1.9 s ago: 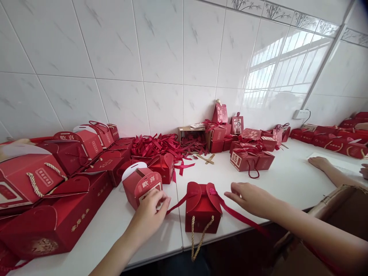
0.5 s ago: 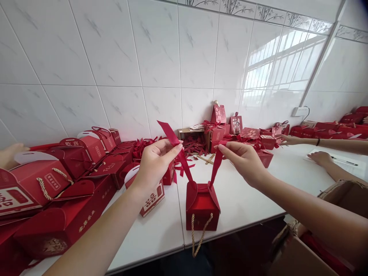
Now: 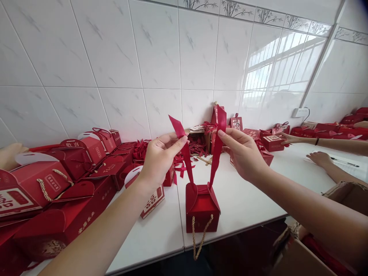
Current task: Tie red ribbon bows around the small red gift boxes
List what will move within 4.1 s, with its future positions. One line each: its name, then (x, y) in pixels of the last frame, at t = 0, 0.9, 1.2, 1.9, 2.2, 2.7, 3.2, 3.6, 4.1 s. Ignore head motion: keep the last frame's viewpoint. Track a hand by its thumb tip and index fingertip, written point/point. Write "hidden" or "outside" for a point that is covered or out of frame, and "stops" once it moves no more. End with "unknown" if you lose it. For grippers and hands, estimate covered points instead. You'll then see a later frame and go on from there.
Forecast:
red satin ribbon: (212, 179) (197, 167) (200, 164) (202, 187) (202, 190) (202, 193) (201, 194) (210, 183) (200, 186)
left hand: (189, 138)/(188, 135) (198, 159)/(193, 151) (200, 160)/(200, 145) (156, 183)/(162, 194) (170, 191)/(173, 197) (193, 193)/(185, 192) unknown
right hand: (219, 133)/(215, 134) (209, 165)/(198, 167) (212, 165)/(198, 165) (251, 187)/(250, 191) (230, 189)/(227, 186) (208, 194)/(221, 202) (219, 197)/(231, 200) (218, 182)/(220, 189) (201, 188)/(202, 192)

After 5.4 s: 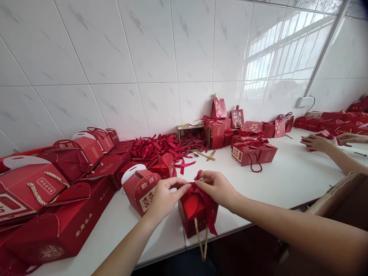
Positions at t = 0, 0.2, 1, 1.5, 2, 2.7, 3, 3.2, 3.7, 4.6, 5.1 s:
small red gift box with gold rope handle: (198, 212) (199, 212) (198, 212) (197, 208) (191, 216) (189, 221) (189, 222) (190, 222) (192, 222) (194, 220) (195, 221)
red satin ribbon: (195, 186) (195, 188) (195, 187) (193, 184) (194, 193) (191, 197) (189, 196) (189, 197) (190, 200) (190, 201) (196, 200)
left hand: (190, 185)/(190, 187) (191, 187)/(190, 188) (190, 189)/(195, 186) (190, 185)/(190, 182) (190, 192)/(191, 193) (187, 195)/(190, 196) (187, 195)/(189, 200) (188, 196)/(189, 199) (186, 188)/(190, 194) (191, 191)/(192, 198) (201, 192)/(202, 198)
right hand: (193, 182)/(199, 185) (194, 184)/(198, 182) (199, 187)/(195, 193) (191, 181)/(194, 190) (206, 191)/(201, 188) (188, 194)/(194, 196) (202, 194)/(187, 195) (204, 199)/(187, 196) (205, 206)/(188, 209) (209, 202)/(190, 209) (208, 197)/(201, 205)

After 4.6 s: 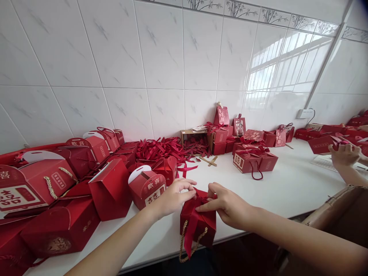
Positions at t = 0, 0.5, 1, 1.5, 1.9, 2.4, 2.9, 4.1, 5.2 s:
small red gift box with gold rope handle: (198, 221) (199, 221) (201, 220) (201, 219) (201, 220) (199, 221) (198, 223) (200, 226) (228, 166)
red satin ribbon: (195, 202) (200, 202) (204, 199) (206, 197) (206, 198) (205, 199) (207, 202) (207, 207) (224, 161)
left hand: (196, 192)/(197, 199) (206, 194)/(206, 200) (204, 197)/(194, 204) (204, 199)/(188, 202) (205, 196)/(200, 201) (205, 195)/(203, 200) (206, 201)/(202, 205) (206, 206)/(203, 209) (179, 224)/(182, 190)
right hand: (213, 205)/(194, 210) (212, 199)/(205, 207) (209, 192)/(216, 191) (214, 189)/(211, 187) (213, 192)/(211, 196) (209, 192)/(218, 200) (213, 191)/(222, 197) (218, 199)/(226, 206) (232, 171)/(224, 165)

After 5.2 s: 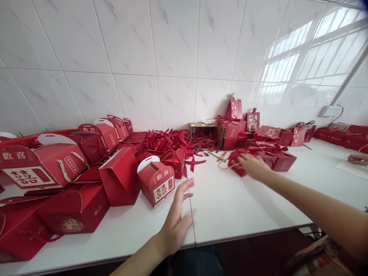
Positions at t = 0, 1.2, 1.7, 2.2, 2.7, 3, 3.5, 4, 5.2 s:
small red gift box with gold rope handle: (239, 163) hidden (254, 159) stops
red satin ribbon: (235, 157) hidden hidden (263, 152) stops
small red gift box with double-happiness print: (156, 182) (165, 192) (179, 191) (183, 189) (183, 190) (184, 191) (184, 191) (189, 193) (195, 202)
red satin ribbon: hidden (203, 146) (238, 200) (225, 210) (224, 213) (224, 213) (226, 214) (228, 213) (213, 212)
left hand: (188, 218)/(193, 184) (163, 199)/(168, 195) (189, 196)/(194, 186) (195, 190)/(196, 187) (197, 190)/(198, 190) (198, 191)/(198, 190) (197, 191)/(198, 192) (204, 198)/(200, 178) (202, 183)/(198, 159)
right hand: (244, 168)/(235, 161) (209, 142)/(207, 145) (235, 128)/(234, 127) (215, 184)/(217, 184) (212, 188)/(214, 189) (214, 187)/(215, 188) (213, 188)/(215, 189) (215, 188)/(216, 189) (208, 176)/(204, 168)

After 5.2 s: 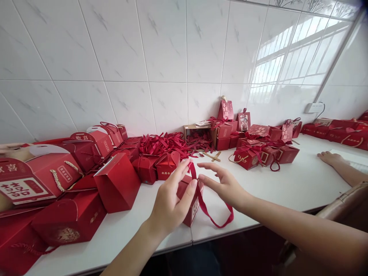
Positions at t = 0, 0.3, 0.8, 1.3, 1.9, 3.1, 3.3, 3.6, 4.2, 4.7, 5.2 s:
small red gift box with double-happiness print: (187, 199) (184, 199) (185, 200) (190, 205) (193, 209) (195, 211) (195, 211) (194, 210) (196, 209) stops
red satin ribbon: (205, 209) (195, 180) (200, 191) (199, 193) (198, 194) (199, 193) (199, 193) (197, 188) (197, 186) (201, 190) (200, 193)
left hand: (194, 182)/(190, 160) (181, 169)/(170, 150) (182, 182)/(176, 170) (179, 179)/(178, 175) (182, 185)/(179, 180) (183, 192)/(176, 173) (184, 195)/(181, 177) (163, 191)/(158, 174) (180, 180)/(178, 181) (191, 186)/(185, 190) (182, 188)/(169, 203)
right hand: (199, 175)/(196, 168) (192, 163)/(191, 165) (200, 164)/(204, 174) (194, 183)/(200, 191) (194, 195)/(197, 199) (196, 192)/(198, 197) (195, 194)/(197, 198) (197, 178)/(201, 181) (208, 187)/(213, 191) (206, 187)/(215, 192) (211, 192)/(224, 198)

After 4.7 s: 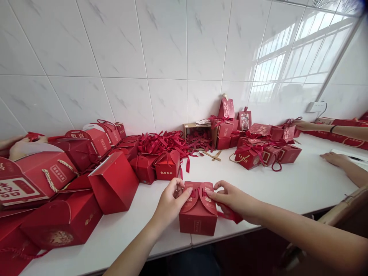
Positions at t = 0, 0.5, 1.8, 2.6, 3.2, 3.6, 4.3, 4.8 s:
red satin ribbon: (201, 192) (200, 195) (197, 188) (195, 188) (195, 186) (195, 187) (209, 177) (195, 136)
left hand: (191, 188)/(185, 192) (181, 190)/(168, 205) (178, 210)/(182, 210) (167, 194)/(166, 190) (151, 189)/(150, 186) (149, 156)/(154, 156) (178, 137)/(176, 136) (192, 136)/(192, 146)
right hand: (207, 189)/(216, 194) (212, 195)/(226, 200) (219, 206)/(212, 202) (222, 181)/(220, 174) (224, 179)/(229, 181) (225, 159)/(226, 168) (220, 126)/(218, 132) (201, 137)/(200, 139)

